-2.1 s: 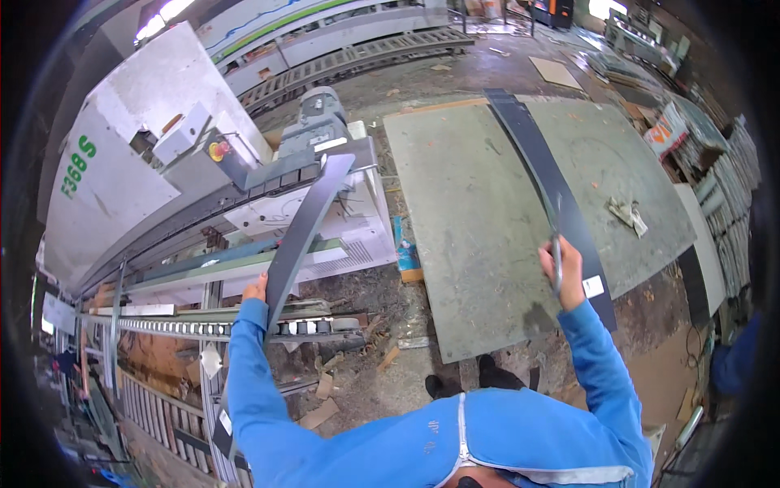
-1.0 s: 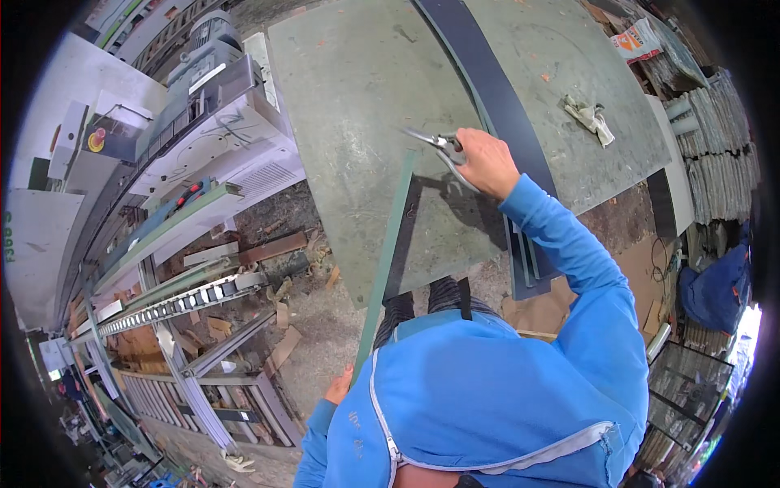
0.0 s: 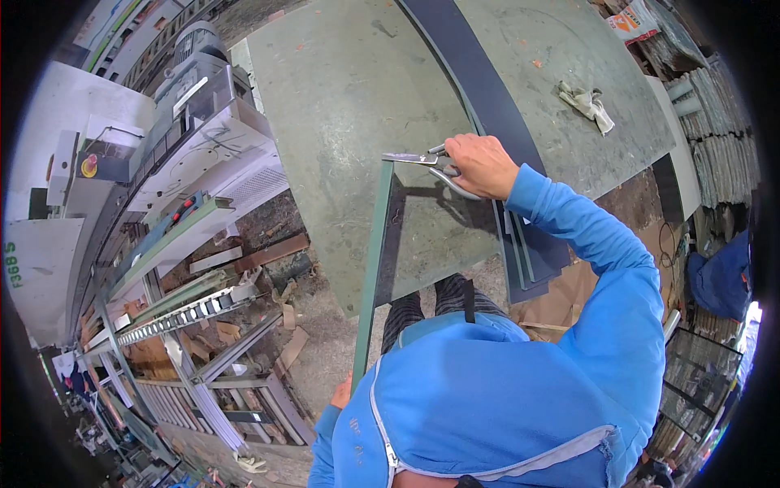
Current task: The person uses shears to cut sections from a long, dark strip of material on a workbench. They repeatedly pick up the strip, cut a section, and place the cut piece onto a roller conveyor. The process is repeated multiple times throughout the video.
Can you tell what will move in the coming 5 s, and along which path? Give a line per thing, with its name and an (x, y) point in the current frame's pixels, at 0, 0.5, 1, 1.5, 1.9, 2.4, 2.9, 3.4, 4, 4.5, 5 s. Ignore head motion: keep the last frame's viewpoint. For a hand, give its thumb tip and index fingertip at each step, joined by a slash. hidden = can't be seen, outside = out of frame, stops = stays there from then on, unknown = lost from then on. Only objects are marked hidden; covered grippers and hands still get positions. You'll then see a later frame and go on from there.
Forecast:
large metal shears: (435, 162) (436, 162) (442, 153) (444, 161) (437, 161) (431, 158) (432, 157) (556, 130) (578, 157) stops
long dark strip with white label: (370, 299) (368, 299) (369, 304) (379, 305) (374, 305) (372, 307) (370, 310) (366, 282) (424, 117) (488, 115) (437, 240)
stack of long dark strips: (494, 107) (494, 107) (494, 107) (494, 107) (494, 107) (494, 107) (494, 107) (494, 107) (497, 105) (514, 123) (477, 250)
left hand: (350, 377)/(358, 383) (354, 378)/(359, 383) (355, 407)/(337, 413) (379, 404)/(360, 414) (379, 404)/(363, 413) (384, 404)/(369, 412) (384, 404)/(370, 412) (361, 344)/(348, 342) (408, 35)/(395, 53) (490, 183)/(461, 185) (488, 385)/(487, 381)
right hand: (454, 169)/(458, 155) (457, 167)/(460, 155) (460, 162)/(468, 147) (468, 170)/(470, 152) (459, 170)/(463, 153) (449, 168)/(455, 152) (456, 162)/(459, 155) (555, 144)/(567, 137) (554, 227)/(543, 242) (538, 232)/(513, 241) (460, 353)/(447, 362)

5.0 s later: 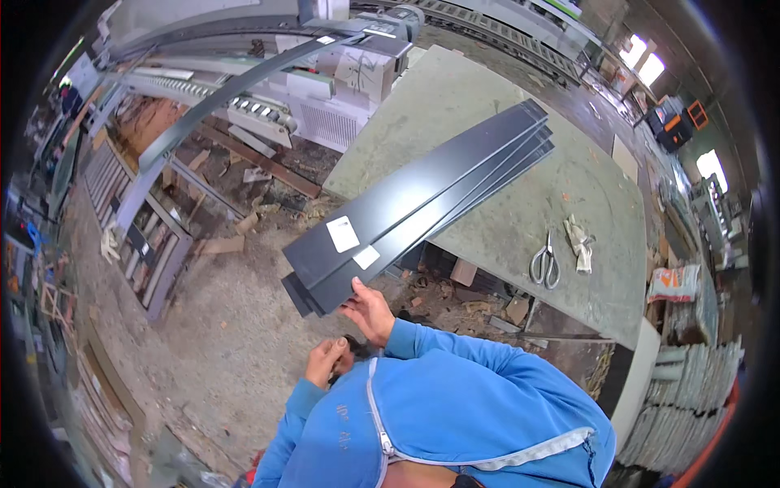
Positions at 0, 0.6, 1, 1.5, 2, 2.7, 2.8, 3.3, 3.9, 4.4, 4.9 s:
long dark strip with white label: (420, 183) (383, 187) (352, 215) (232, 342) (136, 348) (80, 274) (78, 269) (96, 254) (101, 231) (108, 220) (108, 220)
stack of long dark strips: (436, 207) (413, 222) (382, 244) (266, 337) (160, 353) (86, 279) (82, 274) (97, 255) (100, 232) (105, 222) (105, 222)
long dark strip with notch and white label: (225, 95) (225, 95) (225, 95) (225, 95) (225, 95) (225, 95) (225, 95) (225, 95) (225, 95) (225, 95) (223, 112)
left hand: (347, 339)/(347, 340) (394, 264)/(410, 248) (353, 275)/(365, 260) (266, 329)/(269, 330) (170, 349)/(181, 345) (107, 286)/(115, 285) (106, 280)/(113, 279) (112, 246)/(118, 246) (134, 257)/(132, 257) (99, 222)/(102, 222) (117, 159)/(121, 161)
right hand: (358, 279)/(340, 286) (441, 158)/(446, 157) (425, 193)/(435, 187) (344, 275)/(348, 272) (231, 304)/(242, 298) (125, 286)/(133, 277) (121, 283)/(127, 276) (120, 259)/(127, 254) (146, 245)/(152, 241) (180, 233)/(182, 237) (221, 146)/(223, 153)

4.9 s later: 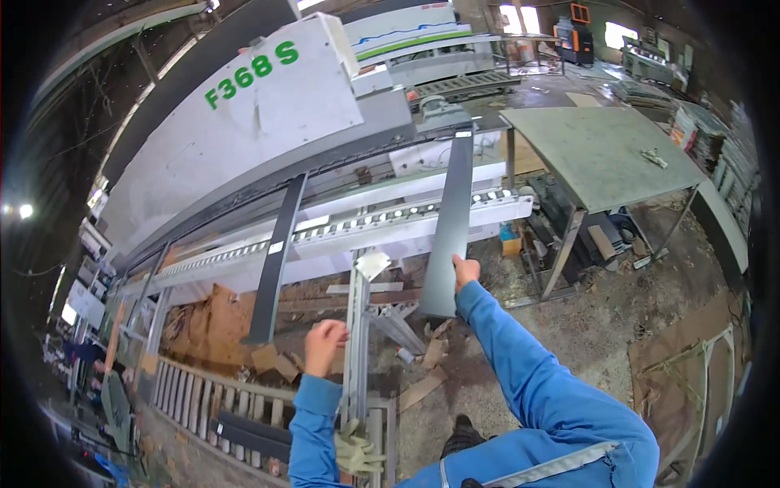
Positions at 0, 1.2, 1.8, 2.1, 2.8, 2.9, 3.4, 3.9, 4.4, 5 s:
large metal shears: hidden hidden hidden hidden (649, 316) (649, 316) (637, 338) (640, 329) (661, 242) (624, 173)
long dark strip with notch and white label: (453, 213) (633, 180) (618, 179) (647, 191) (642, 151) stops
long dark strip with white label: (277, 256) (277, 256) (410, 159) (383, 202) hidden hidden hidden (479, 183) (437, 187) (458, 178)
left hand: (340, 324)/(344, 326) (423, 217)/(423, 225) (410, 170)/(409, 176) (369, 213)/(354, 217) (446, 211)/(430, 213) (478, 227)/(461, 227) (564, 217)/(552, 208) (477, 212)/(461, 203) (429, 180)/(420, 184) (457, 181)/(443, 194)
right hand: (455, 253)/(454, 262) (661, 219)/(664, 230) (647, 205)/(650, 219) (665, 199)/(667, 211) (674, 309)/(672, 313) (653, 323)/(651, 326) (635, 335)/(636, 342) (639, 320)/(634, 327) (659, 245)/(661, 240) (624, 175)/(625, 171)

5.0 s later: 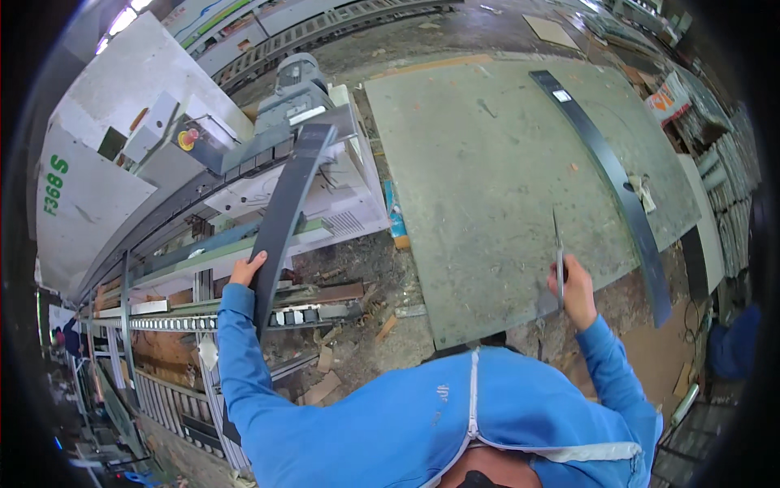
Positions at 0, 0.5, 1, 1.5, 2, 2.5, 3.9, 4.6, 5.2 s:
large metal shears: (559, 256) (562, 204) (556, 221) (552, 219) (555, 224) (546, 187) (542, 207) (528, 210) (526, 211)
long dark strip with white label: (275, 238) (444, 320) (470, 311) (468, 315) (466, 318) (511, 317) (496, 343) (490, 328) (487, 332)
left hand: (265, 256)/(258, 264) (407, 367)/(386, 367) (424, 377)/(408, 382) (429, 380)/(414, 385) (426, 381)/(411, 386) (442, 392)/(426, 396) (468, 413)/(456, 409) stops
right hand: (551, 279)/(558, 267) (572, 224)/(584, 212) (578, 237)/(583, 221) (572, 237)/(579, 223) (576, 230)/(581, 223) (548, 200)/(549, 206) (553, 221)/(556, 214) (554, 220)/(556, 206) (553, 218)/(553, 206)

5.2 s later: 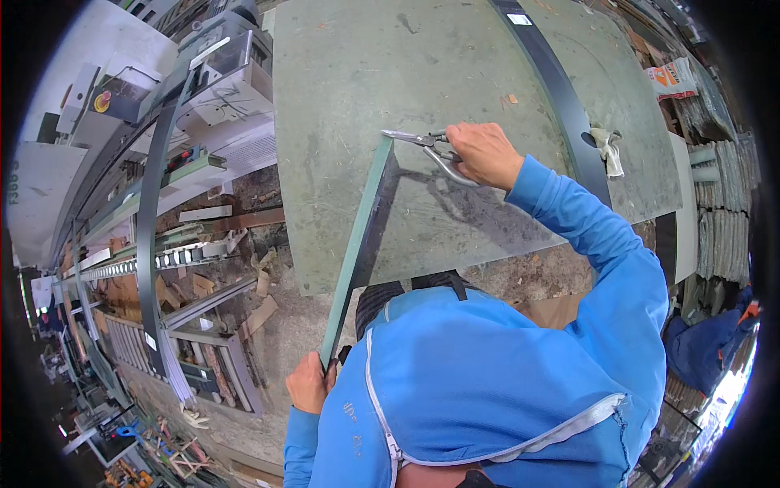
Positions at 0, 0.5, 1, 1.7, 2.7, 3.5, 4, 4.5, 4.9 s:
large metal shears: (429, 144) (431, 145) (494, 230) (533, 289) (476, 141) (452, 160) (448, 158) (472, 140) (490, 143)
long dark strip with white label: (344, 287) (343, 284) (368, 296) (462, 134) (486, 122) stops
long dark strip with white label: (146, 238) (146, 238) (146, 238) (146, 238) (197, 186) (299, 265) (300, 261) (309, 269) (349, 301)
left hand: (333, 363)/(318, 365) (331, 364)/(315, 364) (329, 341)/(315, 327) (462, 137)/(467, 113) (193, 233)/(183, 225) (264, 326)/(246, 325) (262, 324)/(246, 322) (268, 331)/(250, 331) (291, 349)/(295, 365)
right hand: (458, 157)/(460, 143) (462, 159)/(462, 146) (521, 234)/(516, 202) (518, 282)/(523, 290) (471, 157)/(497, 161) (458, 182)/(480, 172) (460, 180)/(478, 172) (468, 155)/(480, 152) (467, 168)/(451, 158)

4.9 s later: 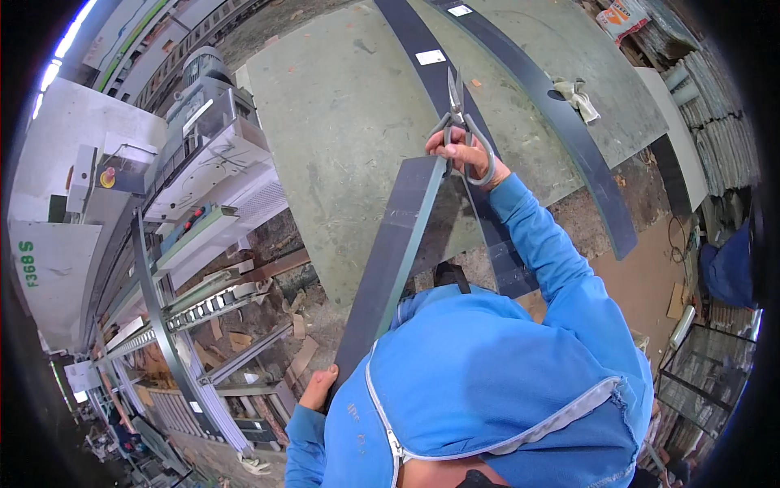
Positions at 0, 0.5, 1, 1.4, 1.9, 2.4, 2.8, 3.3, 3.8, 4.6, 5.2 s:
large metal shears: (459, 122) (452, 149) (453, 176) (456, 175) (459, 167) (551, 272) (537, 226) (557, 188) (367, 124) (402, 154) (416, 177)
long dark strip with white label: (375, 293) (387, 295) (387, 305) (386, 305) (385, 310) (415, 183) (465, 126) (453, 111) stops
long dark strip with white label: (156, 317) (156, 317) (156, 317) (156, 317) (156, 317) (156, 317) (156, 317) (173, 275) (230, 281) (369, 308) (372, 305)
left hand: (336, 366)/(342, 383) (351, 373)/(357, 388) (357, 379)/(363, 395) (358, 381)/(364, 396) (326, 369)/(320, 377) (453, 182)/(424, 161) (466, 107)/(458, 90) (164, 260)/(169, 270) (228, 286)/(248, 299) (342, 370)/(352, 384) (351, 380)/(358, 390)
right hand: (446, 148)/(432, 147) (454, 160)/(462, 155) (471, 184)/(475, 171) (474, 181)/(478, 170) (471, 175)/(471, 157) (534, 279)/(545, 281) (524, 225)/(532, 236) (536, 193)/(553, 198) (345, 147)/(353, 139) (416, 167)/(422, 153) (436, 184)/(441, 174)

